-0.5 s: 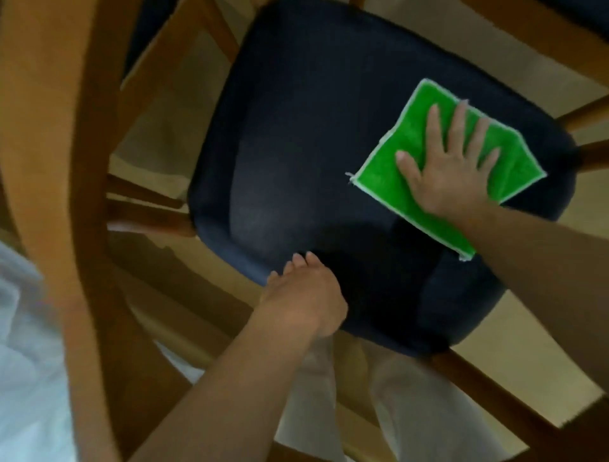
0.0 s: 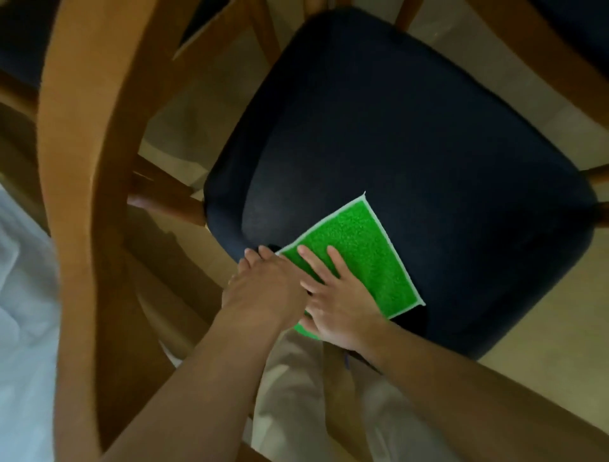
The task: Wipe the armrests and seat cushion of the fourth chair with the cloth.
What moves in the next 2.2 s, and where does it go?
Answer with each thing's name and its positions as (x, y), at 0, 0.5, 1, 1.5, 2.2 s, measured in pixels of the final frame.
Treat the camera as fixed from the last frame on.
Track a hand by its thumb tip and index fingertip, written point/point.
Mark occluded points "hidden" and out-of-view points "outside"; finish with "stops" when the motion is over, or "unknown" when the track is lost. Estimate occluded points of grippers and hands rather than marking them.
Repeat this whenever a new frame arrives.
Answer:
green cloth with white trim: (350, 265) (494, 258) (463, 291) (444, 288) outside
left hand: (287, 276)/(263, 252) (408, 317)/(398, 263) (473, 332)/(441, 296) (410, 299)/(424, 288) outside
right hand: (298, 316)/(281, 275) (437, 248)/(501, 213) (498, 284)/(489, 260) (467, 280)/(469, 272) outside

